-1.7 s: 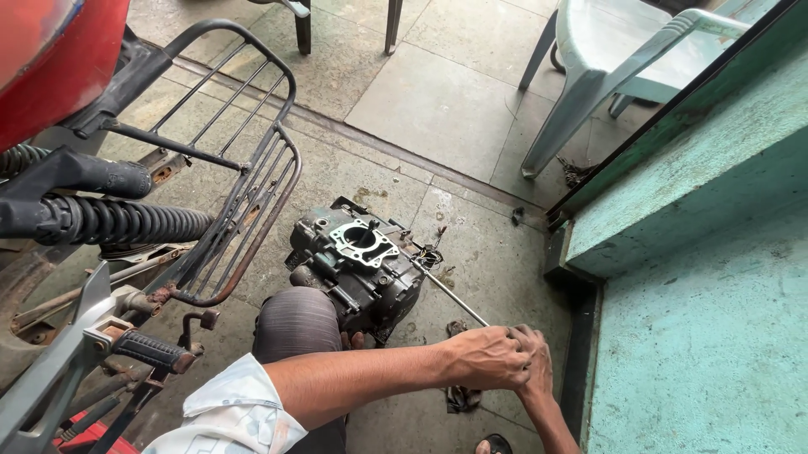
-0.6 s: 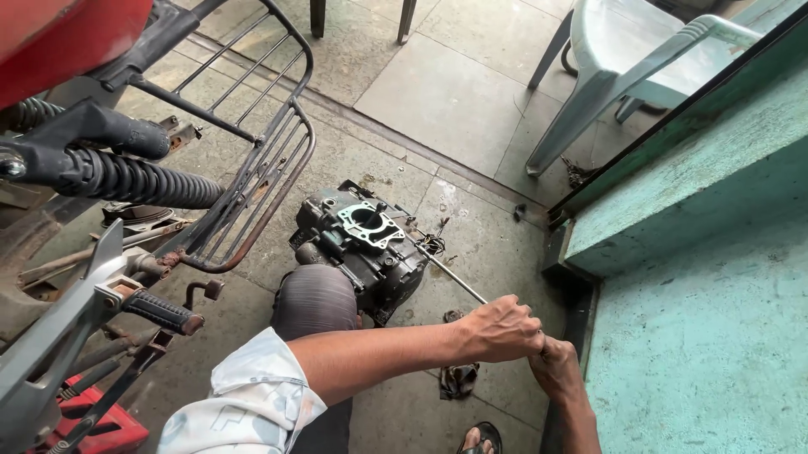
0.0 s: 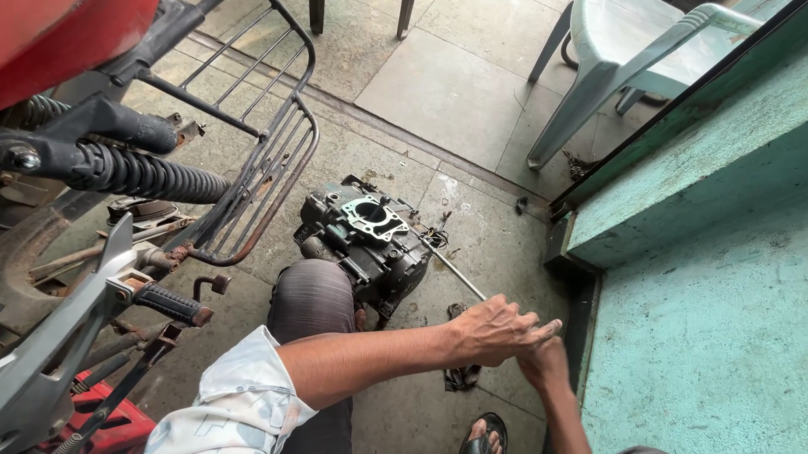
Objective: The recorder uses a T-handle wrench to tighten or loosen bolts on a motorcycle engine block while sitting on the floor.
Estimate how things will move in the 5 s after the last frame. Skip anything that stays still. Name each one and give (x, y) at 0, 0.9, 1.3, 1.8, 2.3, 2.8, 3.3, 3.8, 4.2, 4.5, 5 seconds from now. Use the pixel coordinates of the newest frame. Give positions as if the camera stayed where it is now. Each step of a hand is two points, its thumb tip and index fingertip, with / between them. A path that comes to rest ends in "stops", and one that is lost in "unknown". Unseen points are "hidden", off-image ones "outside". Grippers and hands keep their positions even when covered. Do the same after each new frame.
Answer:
long metal T-handle wrench: (475, 290) (479, 292) (481, 281) (464, 287) (458, 283) (452, 279) (448, 278) (456, 291) (462, 295) (462, 285) (469, 298)
left hand: (518, 335)/(556, 322) (508, 357)/(522, 349) (481, 352)/(488, 336) (469, 332)/(479, 291) (465, 336)/(475, 305) (470, 334)/(473, 309) (467, 331)/(472, 311) (530, 360)/(513, 323) (535, 341)/(526, 333) (623, 367)/(652, 355) unknown
right hand: (518, 336)/(525, 344) (507, 302)/(504, 321) (522, 295)/(508, 305) (508, 333)/(504, 315) (499, 317)/(494, 305) (499, 317)/(493, 307) (492, 320)/(489, 312) (491, 339)/(503, 313) (492, 340)/(502, 318) (496, 319)/(510, 295) (490, 315)/(486, 314)

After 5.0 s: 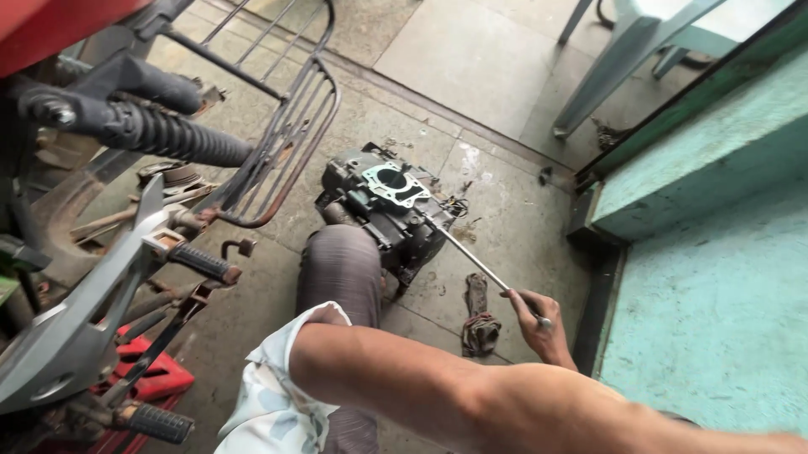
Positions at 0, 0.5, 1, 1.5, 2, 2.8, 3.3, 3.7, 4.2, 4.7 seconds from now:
long metal T-handle wrench: (492, 276) (495, 266) (481, 266) (481, 264) (485, 268) (481, 268) stops
right hand: (513, 293)/(508, 293) (523, 292)/(515, 292) (521, 310)/(527, 292) (533, 320)/(532, 315) (533, 319)/(533, 322) (528, 311)/(532, 322) (524, 316)/(527, 322) (512, 312)/(516, 313) (511, 311)/(518, 309) (518, 321)/(524, 315)

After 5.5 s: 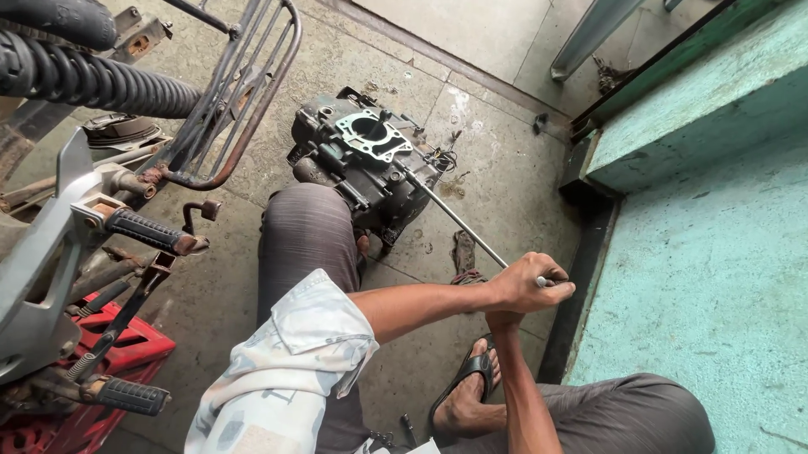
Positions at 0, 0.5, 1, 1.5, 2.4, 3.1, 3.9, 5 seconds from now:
long metal T-handle wrench: (478, 241) (475, 233) (475, 226) (459, 242) (454, 233) (457, 250) (463, 239) (447, 256)
left hand: (571, 287)/(556, 291) (567, 268)/(551, 267) (537, 301)/(544, 242) (461, 280)/(471, 250) (465, 270)/(468, 249) (524, 343)/(539, 289) (512, 223)/(635, 187) (472, 295)/(474, 260)
right hand: (520, 285)/(518, 269) (501, 287)/(516, 277) (527, 265)/(525, 253) (500, 293)/(488, 267) (489, 273)/(487, 258) (491, 297)/(504, 280) (490, 267)/(493, 262) (475, 277)/(508, 248)

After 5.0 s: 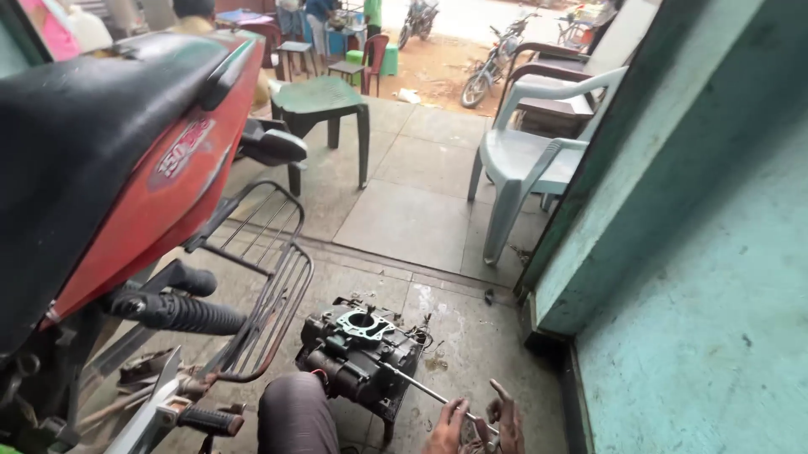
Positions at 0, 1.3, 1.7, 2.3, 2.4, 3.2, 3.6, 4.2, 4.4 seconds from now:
long metal T-handle wrench: (442, 400) (466, 388) (473, 406) (464, 394) (464, 395) (471, 400) (473, 408) (476, 396) (482, 394)
left hand: (474, 436)/(466, 399) (504, 416)/(504, 410) (513, 438)/(511, 427) (499, 432)/(490, 393) (498, 431)/(493, 395) (531, 453)/(534, 428) (535, 441)/(533, 439) outside/(502, 399) (474, 415)/(437, 383)

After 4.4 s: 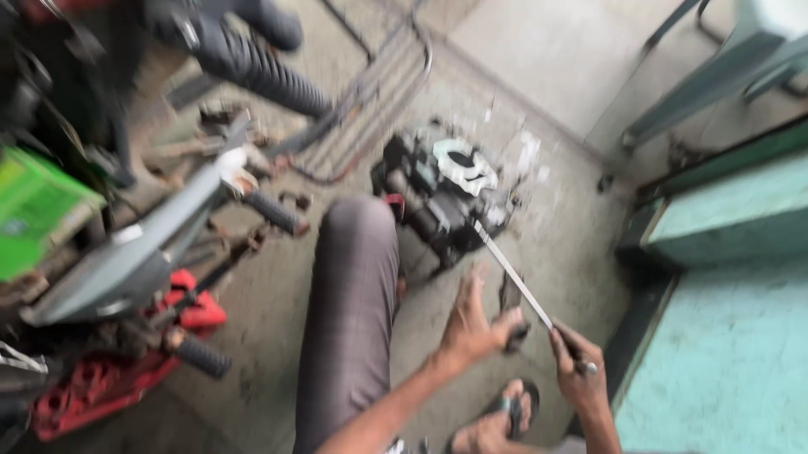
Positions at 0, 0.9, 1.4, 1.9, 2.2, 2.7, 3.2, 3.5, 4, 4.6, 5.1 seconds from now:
long metal T-handle wrench: (528, 295) (487, 292) (481, 283) (484, 287) (481, 286) (482, 283) (485, 288) (484, 286) (488, 284) (486, 283) (504, 277)
left hand: (521, 320)/(491, 270) (492, 283)/(462, 250) (496, 291)/(460, 249) (514, 357)/(520, 309) (537, 389)/(542, 324) (543, 377)/(543, 325) (541, 369)/(543, 322) (540, 375)/(542, 324) (546, 385)/(550, 323) (543, 385)/(544, 314) (535, 365)/(524, 284)
right hand: (551, 337)/(551, 325) (514, 334)/(513, 312) (513, 324)/(500, 305) (521, 326)/(517, 316) (519, 335)/(521, 336) (515, 336)/(521, 327) (513, 331)/(519, 324) (511, 336)/(519, 326) (523, 330)/(525, 321) (523, 328)/(522, 321) (529, 324)/(528, 298)

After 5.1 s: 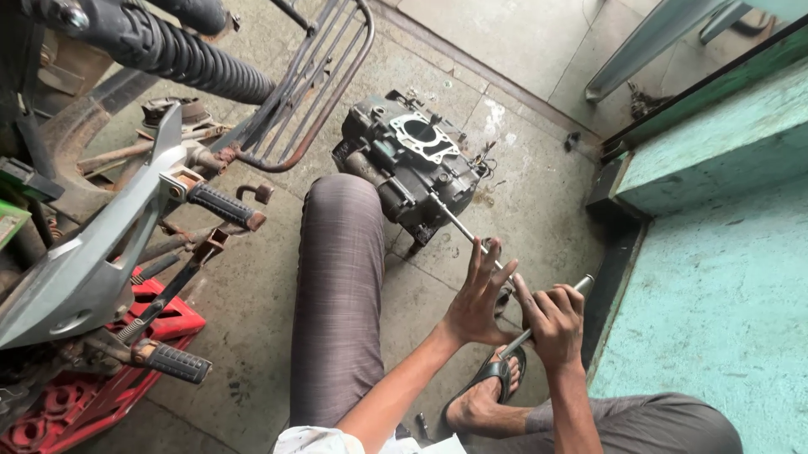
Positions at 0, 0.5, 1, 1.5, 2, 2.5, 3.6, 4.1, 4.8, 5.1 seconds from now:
left hand: (532, 338)/(512, 260) (530, 343)/(527, 270) (535, 345)/(532, 274) (538, 351)/(536, 276) (545, 351)/(541, 277) (565, 339)/(559, 287) (563, 342)/(555, 294) (562, 341)/(560, 298) stops
right hand: (522, 299)/(518, 273) (521, 309)/(522, 282) (521, 308)/(523, 287) (524, 307)/(524, 294) (522, 305)/(525, 297) (521, 308)/(528, 301) (516, 311)/(525, 305) (518, 309)/(526, 302) stops

